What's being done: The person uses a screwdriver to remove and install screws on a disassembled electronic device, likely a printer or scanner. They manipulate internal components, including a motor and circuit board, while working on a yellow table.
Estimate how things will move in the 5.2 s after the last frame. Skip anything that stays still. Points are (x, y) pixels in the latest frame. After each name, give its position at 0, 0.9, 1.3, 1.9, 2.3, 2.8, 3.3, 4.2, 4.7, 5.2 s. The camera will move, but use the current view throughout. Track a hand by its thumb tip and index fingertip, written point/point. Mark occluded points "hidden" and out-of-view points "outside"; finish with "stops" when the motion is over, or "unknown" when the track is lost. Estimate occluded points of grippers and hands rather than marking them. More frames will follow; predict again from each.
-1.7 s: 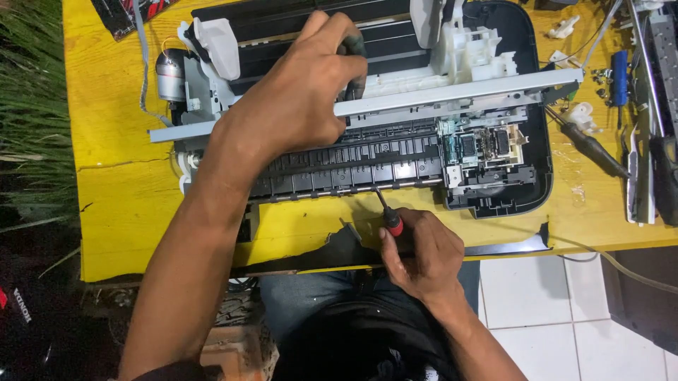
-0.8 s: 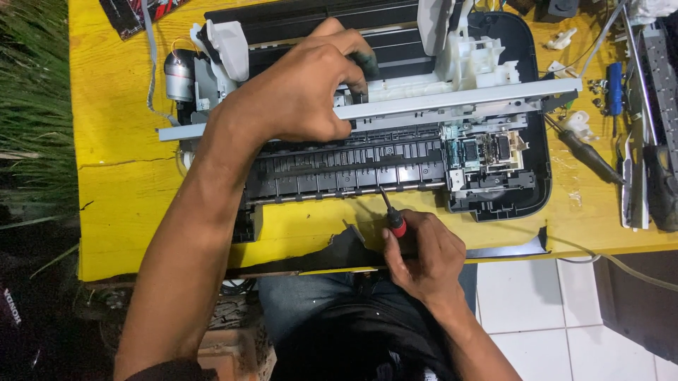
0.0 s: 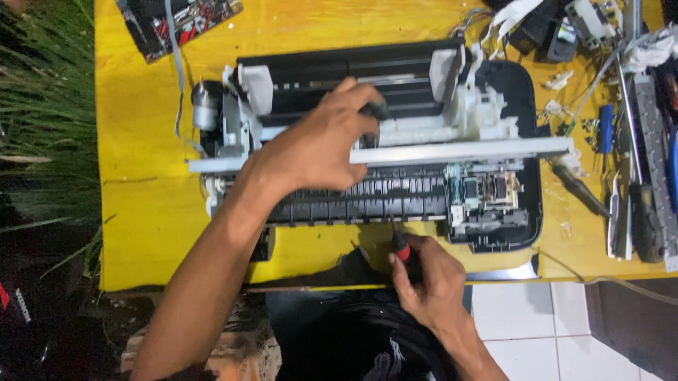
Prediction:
red and black screwdriver: (400, 244) (399, 276) (402, 289) (399, 259) (396, 254) hidden hidden (412, 279) (404, 257) (400, 250)
left hand: (363, 173)/(373, 146) (325, 167)/(330, 167) (334, 183)/(334, 183) (369, 147)/(369, 133) (364, 125)/(361, 137) (371, 147)/(373, 164) (368, 167)/(371, 153) (236, 170)/(237, 165) (239, 162)/(233, 162) (232, 163)/(227, 155)
right hand: (397, 255)/(405, 248) (405, 270)/(399, 262) (410, 283)/(404, 276) (397, 249)/(398, 248) (391, 245)/(389, 237) (391, 256)/(397, 256) (391, 241)/(389, 247) (403, 279)/(414, 265) (395, 256)/(406, 249) (390, 251)/(401, 240)

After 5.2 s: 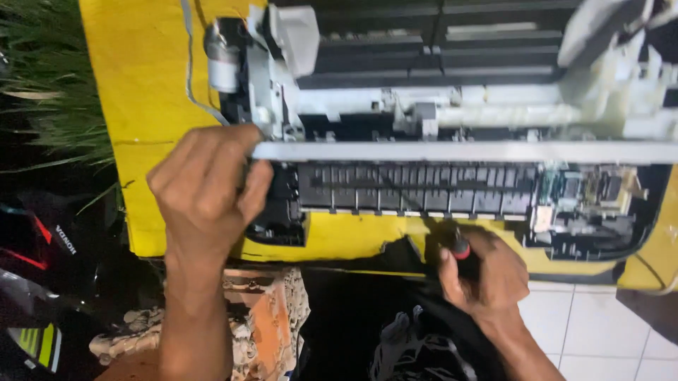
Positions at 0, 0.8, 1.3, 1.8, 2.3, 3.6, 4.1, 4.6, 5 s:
red and black screwdriver: (460, 246) (460, 235) (448, 234) (436, 204) (434, 205) (521, 295) (614, 271) (577, 273) (574, 270)
disassembled printer: (445, 132) (435, 125) (434, 114) (430, 106) (426, 98) (422, 162) stops
left hand: (267, 155)/(258, 134) (225, 146)/(233, 131) (205, 116)/(226, 109) unknown
right hand: (448, 246)/(461, 233) (451, 238)/(467, 231) (441, 238)/(452, 235) (431, 209)/(444, 205) (429, 209)/(440, 205) (512, 298)/(516, 281) (605, 269)/(594, 270) (568, 269)/(566, 255) (566, 267)/(566, 254)

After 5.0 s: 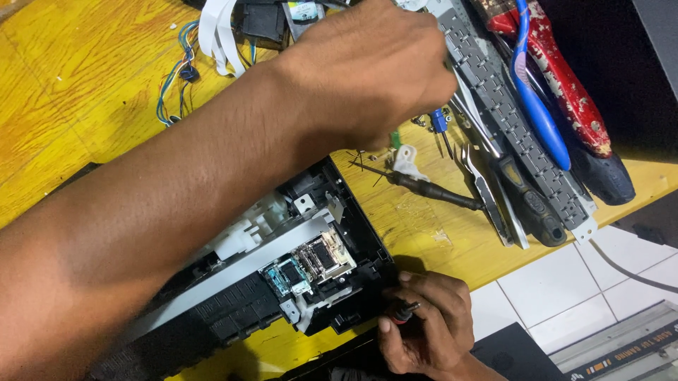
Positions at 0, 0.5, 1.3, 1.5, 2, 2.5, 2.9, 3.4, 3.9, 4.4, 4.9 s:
red and black screwdriver: (403, 312) (405, 312) (428, 330) (413, 310) outside outside outside outside outside outside outside
left hand: (375, 97)/(392, 97) (419, 105)/(426, 117) (279, 272)/(267, 278) outside outside outside outside outside outside outside outside
right hand: (386, 317)/(392, 292) (389, 315)/(395, 294) (400, 317)/(409, 292) (397, 314)/(409, 281) outside outside outside outside outside outside outside

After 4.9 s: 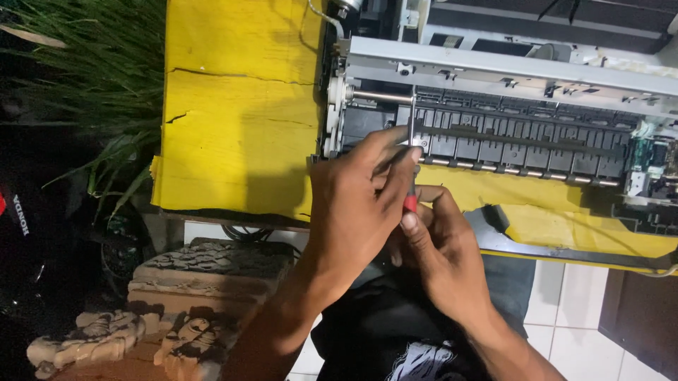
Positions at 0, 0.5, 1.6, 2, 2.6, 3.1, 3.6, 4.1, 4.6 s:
red and black screwdriver: (411, 180) (394, 126) (389, 122) (387, 141) (398, 138) (403, 138) (403, 138) (401, 136) (396, 138)
small silver screw: (413, 89) (403, 64) (397, 62) stops
left hand: (419, 159)/(410, 130) (401, 116)/(395, 108) (395, 102)/(390, 93) (387, 95)/(375, 128) (412, 89)/(400, 110) (415, 81)/(388, 110) (414, 85)/(378, 127) (417, 84)/(374, 125) (416, 80)/(372, 128)
right hand: (406, 216)/(399, 204) (387, 184)/(384, 180) (384, 174)/(376, 171) (395, 174)/(380, 178) (399, 169)/(387, 182) (394, 171)/(393, 171) (384, 179)/(394, 180) (392, 172)/(389, 175) (394, 174)/(386, 171)

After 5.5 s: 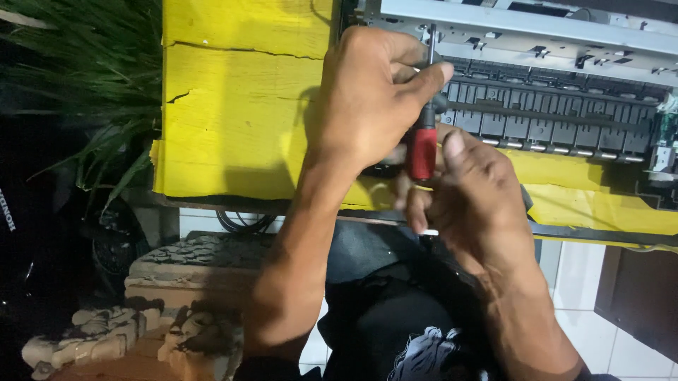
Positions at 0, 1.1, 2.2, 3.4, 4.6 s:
red and black screwdriver: (426, 114) (429, 110) (430, 108) (412, 136) (425, 102)
left hand: (449, 72)/(431, 70) (451, 104)/(428, 50) (454, 108)/(425, 46) (398, 52)/outside (379, 50)/outside
right hand: (446, 142)/(423, 171) (438, 150)/(441, 142) (406, 167)/(449, 132) (411, 147)/(398, 152) (423, 102)/(430, 144)

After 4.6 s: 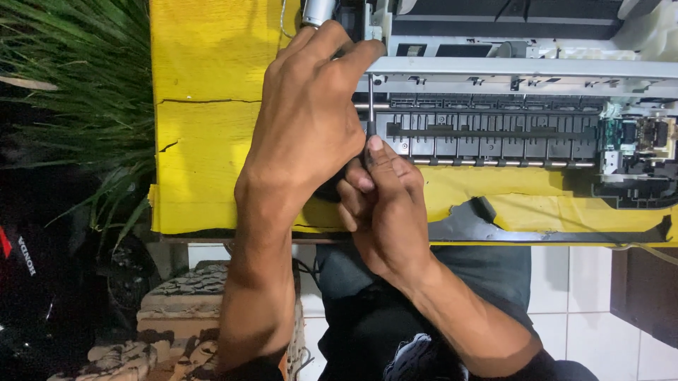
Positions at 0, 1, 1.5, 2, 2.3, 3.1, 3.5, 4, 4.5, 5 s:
red and black screwdriver: (371, 140) (372, 128) (373, 124) (383, 126) (454, 188) outside outside outside outside outside
disassembled printer: (487, 72) (487, 72) (487, 72) (487, 72) (487, 72) (487, 72) (487, 72) (487, 72) (487, 72) (500, 89)
left hand: (328, 98)/(376, 45) (341, 93)/(376, 43) (341, 92)/(376, 41) (345, 77)/(384, 38) (350, 77)/(386, 28) (353, 91)/(383, 58) (338, 95)/(357, 70) (365, 86)/(370, 73) (357, 74)/(380, 51) (365, 82)/(395, 57)
right hand: (369, 139)/(379, 175) (366, 126)/(363, 155) (369, 127)/(362, 155) (377, 126)/(371, 145) (446, 200)/(425, 191) outside outside outside outside outside

